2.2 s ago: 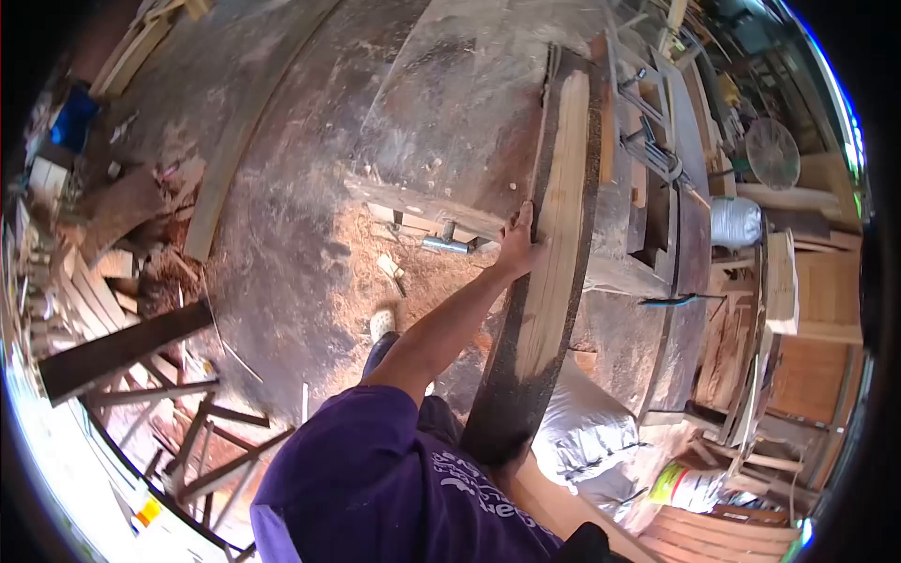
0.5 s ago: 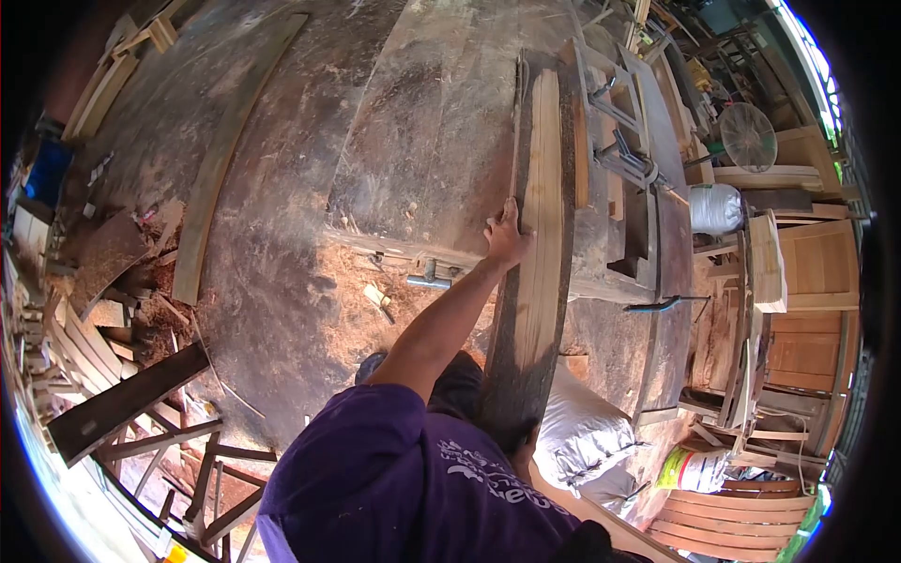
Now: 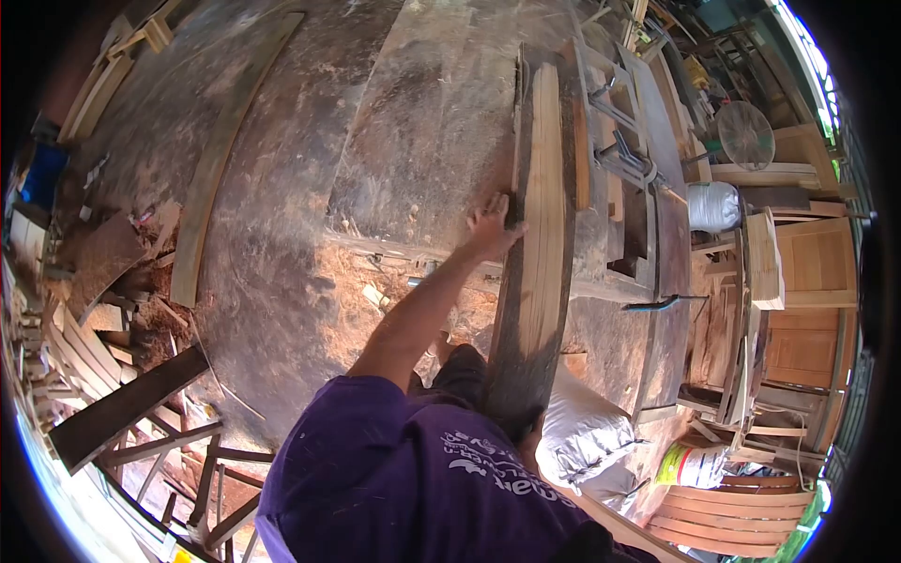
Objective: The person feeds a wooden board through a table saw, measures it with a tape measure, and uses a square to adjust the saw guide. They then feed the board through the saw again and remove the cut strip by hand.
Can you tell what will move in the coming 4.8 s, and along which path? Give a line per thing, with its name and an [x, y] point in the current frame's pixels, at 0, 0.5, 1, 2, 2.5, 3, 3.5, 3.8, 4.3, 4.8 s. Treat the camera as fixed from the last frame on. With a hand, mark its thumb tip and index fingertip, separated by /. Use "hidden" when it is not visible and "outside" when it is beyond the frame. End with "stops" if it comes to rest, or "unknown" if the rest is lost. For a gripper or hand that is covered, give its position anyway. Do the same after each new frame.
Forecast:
wide wooden board: [542, 239] [540, 235] [544, 223] [544, 193] [547, 179] [546, 179] [546, 163] [545, 152] [547, 132] [546, 119]
left hand: [524, 227]/[500, 193] [371, 180]/[349, 161] stops
right hand: [545, 410]/[536, 401] [544, 399]/[532, 390] [552, 385]/[537, 377] [555, 354]/[543, 346] [561, 334]/[544, 330] [552, 341]/[546, 331] [563, 310]/[547, 309] [564, 301]/[548, 302] [568, 270]/[549, 271] [569, 250]/[536, 245]

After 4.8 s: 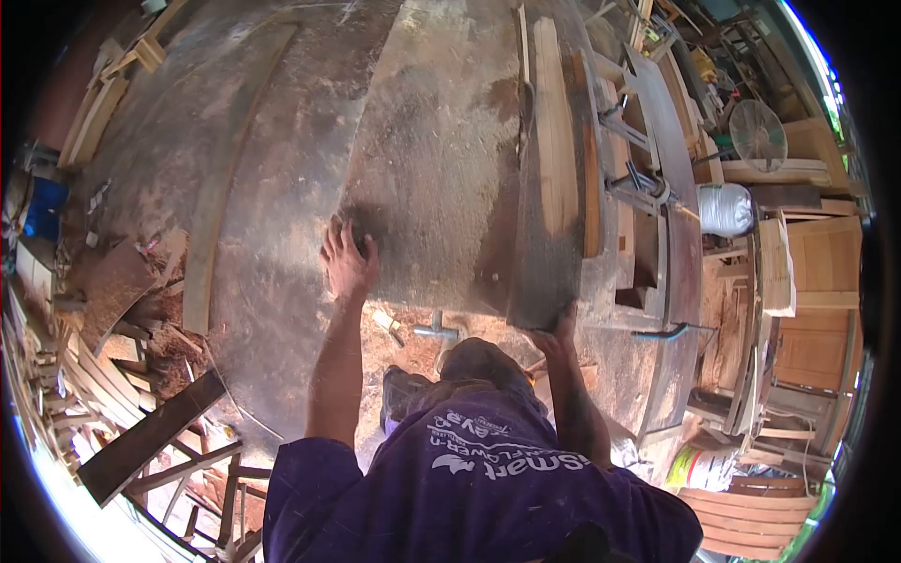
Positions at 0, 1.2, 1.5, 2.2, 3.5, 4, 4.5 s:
wide wooden board: [553, 152] [555, 142] [555, 135] [556, 117] [555, 92] [552, 86] [551, 80]
left hand: [368, 239]/[347, 219] [522, 298]/[512, 263] [515, 279]/[510, 244] [351, 232]/[333, 236] stops
right hand: [576, 296]/[543, 287] [559, 299]/[567, 272] [557, 286]/[568, 260] [561, 257]/[568, 231] [561, 211]/[570, 186] [563, 191]/[570, 167] [563, 178]/[570, 156]

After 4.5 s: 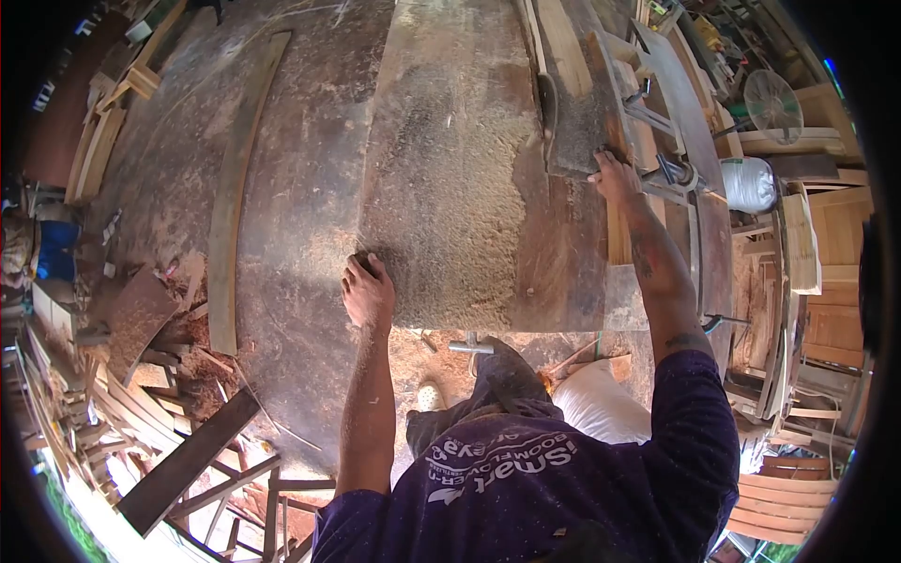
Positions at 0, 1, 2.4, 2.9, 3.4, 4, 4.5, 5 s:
wide wooden board: [570, 70] [561, 35] outside outside outside outside [375, 66] [380, 124]
thin wooden strip: hidden hidden [508, 52] [509, 55] [292, 116] [314, 187] stops
left hand: [373, 258]/[353, 261] [372, 261]/[352, 261] [363, 156]/[351, 146] [503, 64]/[507, 57] [393, 188]/[353, 169] [382, 181]/[369, 193] [333, 231]/[334, 219] [360, 278]/[358, 278]
right hand: [592, 177]/[598, 153] [587, 133]/[589, 112] [508, 19]/[523, 25] [501, 16]/[519, 22] [486, 26]/[496, 23] [385, 60]/[417, 40] [346, 192]/[407, 161] [376, 280]/[423, 246]

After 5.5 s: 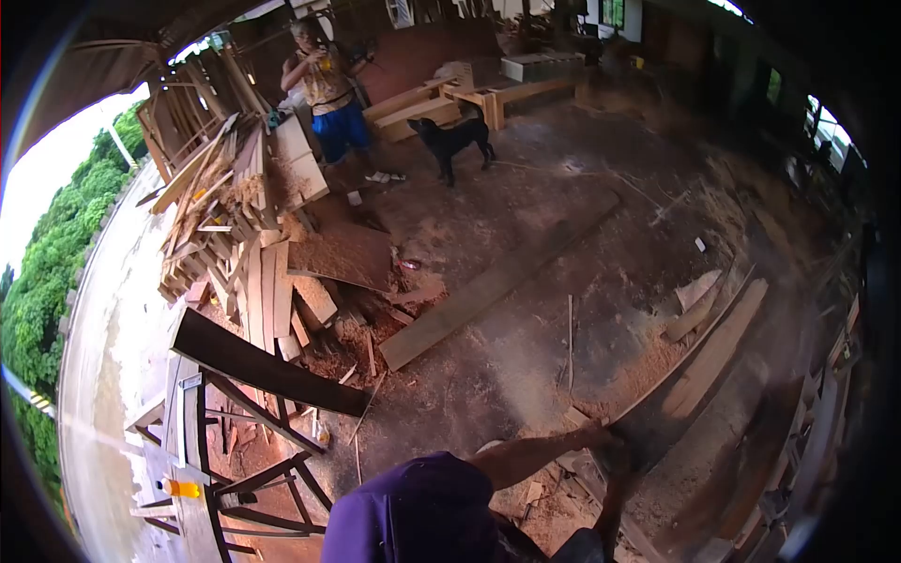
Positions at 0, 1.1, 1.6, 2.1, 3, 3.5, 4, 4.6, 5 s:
wide wooden board: [698, 372] [700, 387] [706, 381] [713, 374] [679, 359] [679, 338] [687, 344] [681, 385] [690, 392]
left hand: [624, 443]/[608, 429] [608, 464]/[629, 428] [605, 464]/[618, 433] [600, 461]/[626, 431] [574, 440]/[583, 395] [571, 447]/[569, 389] [582, 454]/[569, 402] [582, 456]/[603, 437] [602, 445]/[601, 436]
right hand: [624, 457]/[641, 464] [597, 472]/[597, 463] [604, 437]/[600, 431] [576, 462]/[563, 463] outside outside outside [573, 522]/[568, 524] [616, 424]/[634, 441]

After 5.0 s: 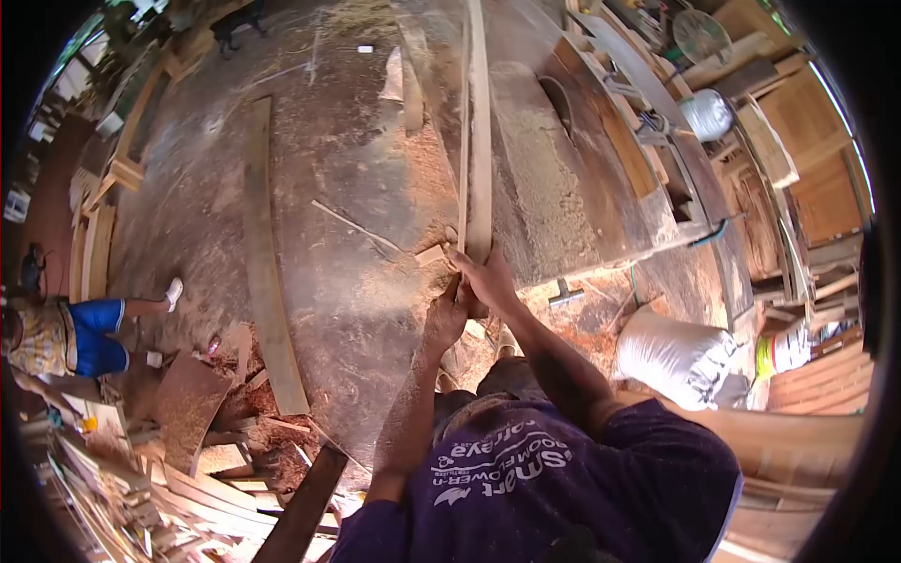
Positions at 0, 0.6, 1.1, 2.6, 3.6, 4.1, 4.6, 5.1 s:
wide wooden board: [477, 148] [464, 156] [467, 138] [469, 169] stops
orange tape measure: [558, 365] [558, 365] [558, 365] [558, 365] hidden hidden [670, 349] [604, 340]
left hand: [468, 283]/[458, 273] [451, 280]/[445, 280] [465, 280]/[440, 274] [508, 291]/[470, 283] [527, 461]/[510, 469] [542, 494]/[521, 495] [582, 393]/[563, 380] [619, 346]/[605, 332]
right hand: [454, 256]/[485, 241] [484, 267]/[497, 254] [623, 268]/[622, 268] [622, 295]/[636, 280] [627, 344]/[622, 339] [568, 381]/[570, 379] [663, 348]/[668, 354] [612, 371]/[607, 328]

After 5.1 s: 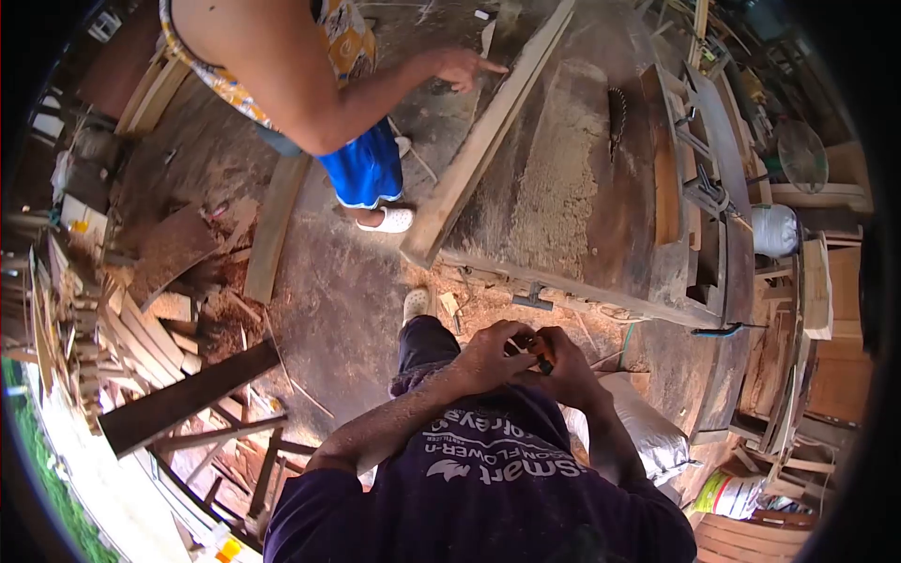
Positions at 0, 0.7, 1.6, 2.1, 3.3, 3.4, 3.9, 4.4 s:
wide wooden board: [490, 129] [490, 129] [503, 121] [508, 126] [492, 153] stops
orange tape measure: [536, 353] [562, 323] [531, 317] [480, 256] [579, 148] [582, 157] stops
left hand: [536, 358]/[531, 336] [406, 272]/[412, 261] [413, 239]/[428, 239] [418, 236]/[441, 236] [397, 261]/[400, 259] [405, 259]/[405, 255] [396, 249]/[404, 252] [392, 249]/[398, 248]
right hand: [515, 382]/[537, 336] [552, 334]/[552, 331] [535, 292]/[526, 290] [490, 219]/[473, 224] [570, 142]/[571, 147] [572, 155]/[574, 158] [578, 151]/[579, 154] [579, 152]/[579, 157]

